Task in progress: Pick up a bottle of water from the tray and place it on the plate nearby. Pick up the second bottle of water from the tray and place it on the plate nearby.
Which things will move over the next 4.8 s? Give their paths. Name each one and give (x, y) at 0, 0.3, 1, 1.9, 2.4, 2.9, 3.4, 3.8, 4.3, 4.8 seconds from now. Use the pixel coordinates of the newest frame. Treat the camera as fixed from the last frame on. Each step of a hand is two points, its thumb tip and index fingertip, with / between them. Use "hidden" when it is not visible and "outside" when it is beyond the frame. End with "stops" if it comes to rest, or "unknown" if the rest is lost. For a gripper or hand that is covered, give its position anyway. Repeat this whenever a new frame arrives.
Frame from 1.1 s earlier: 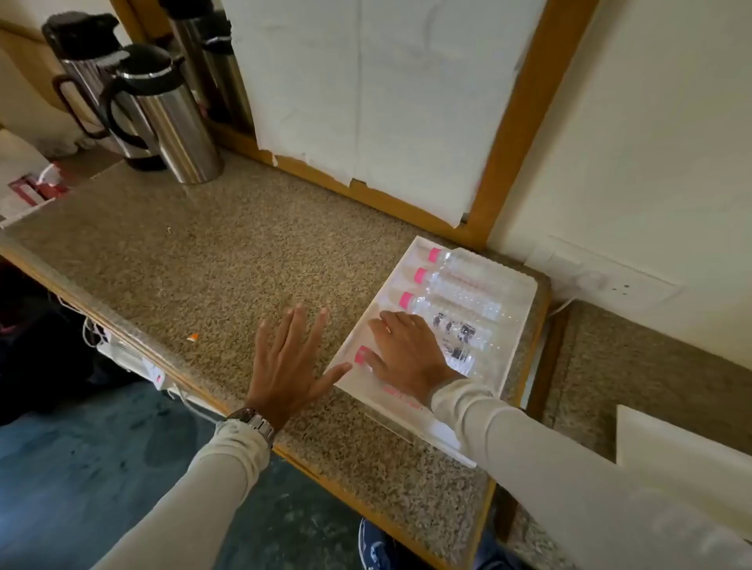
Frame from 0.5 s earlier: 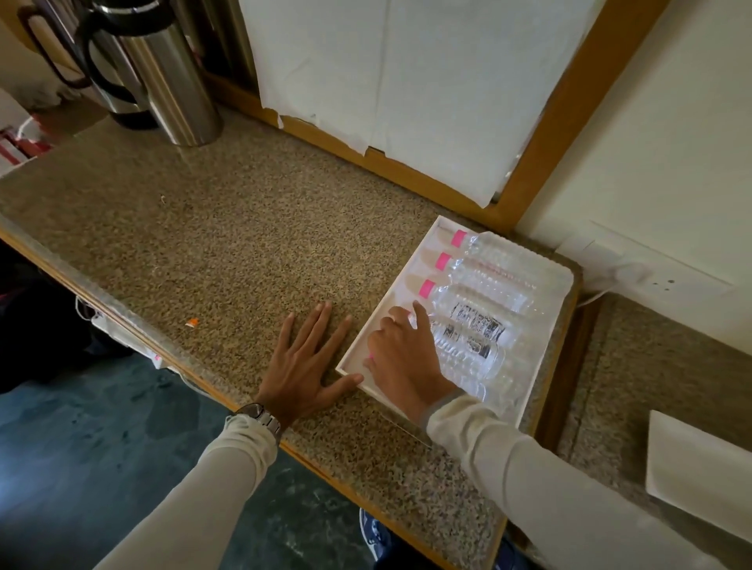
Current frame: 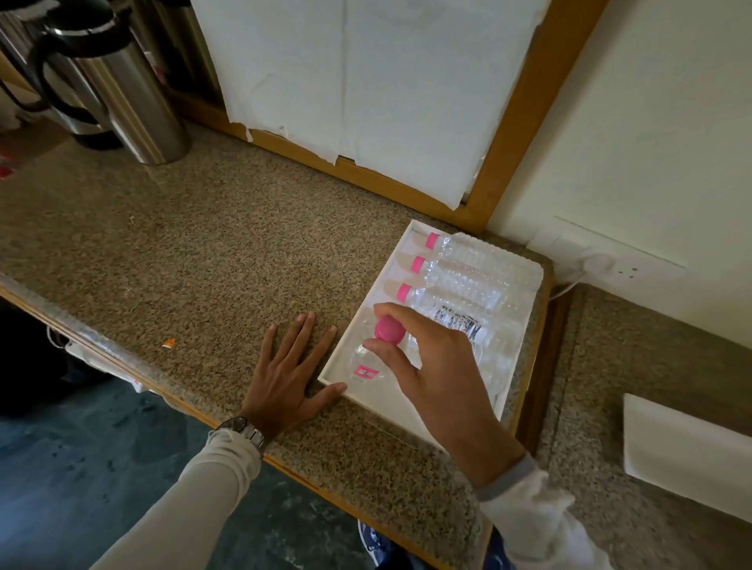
clear water bottle with pink cap: (375, 355) (363, 347) (646, 372) (738, 459) (732, 456) (734, 459) (729, 454) stops
clear water bottle with pink cap: (482, 361) (482, 361) (482, 361) (482, 361) (482, 361) (482, 361) (482, 361) (482, 361) (456, 354) (452, 357)
left hand: (344, 382)/(331, 333) (343, 382)/(329, 338) (489, 389)/(455, 316) (665, 488)/(631, 406) (658, 482)/(630, 403) (650, 480)/(623, 403) (641, 436)/(619, 348) (429, 377)/(388, 311) (349, 387)/(315, 338) (345, 389)/(316, 339)
right hand: (366, 338)/(374, 307) (356, 328)/(365, 298) (695, 358)/(714, 310) outside outside outside outside (446, 346)/(439, 326) (380, 338)/(380, 332) (443, 341)/(447, 311)

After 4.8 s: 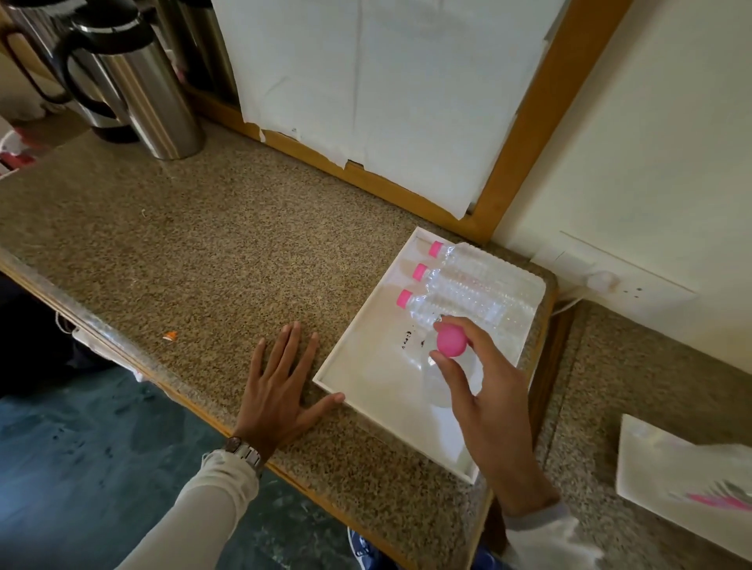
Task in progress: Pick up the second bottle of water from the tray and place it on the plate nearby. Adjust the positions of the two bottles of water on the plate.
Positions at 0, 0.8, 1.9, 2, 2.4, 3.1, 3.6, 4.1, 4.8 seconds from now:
clear water bottle with pink cap: (444, 367) (584, 364) outside outside outside outside stops
white rectangular plate: (691, 485) (691, 485) (691, 485) (691, 485) (691, 485) (691, 485) (695, 496) stops
left hand: (340, 392)/(314, 340) (470, 404)/(438, 320) (654, 519)/(619, 426) (656, 525)/(618, 429) (653, 516)/(618, 432) (670, 503)/(636, 420) (662, 499)/(655, 441) (664, 497)/(660, 437) (633, 449)/(630, 419)
right hand: (438, 350)/(444, 321) (650, 344)/(673, 301) outside outside outside outside outside outside outside

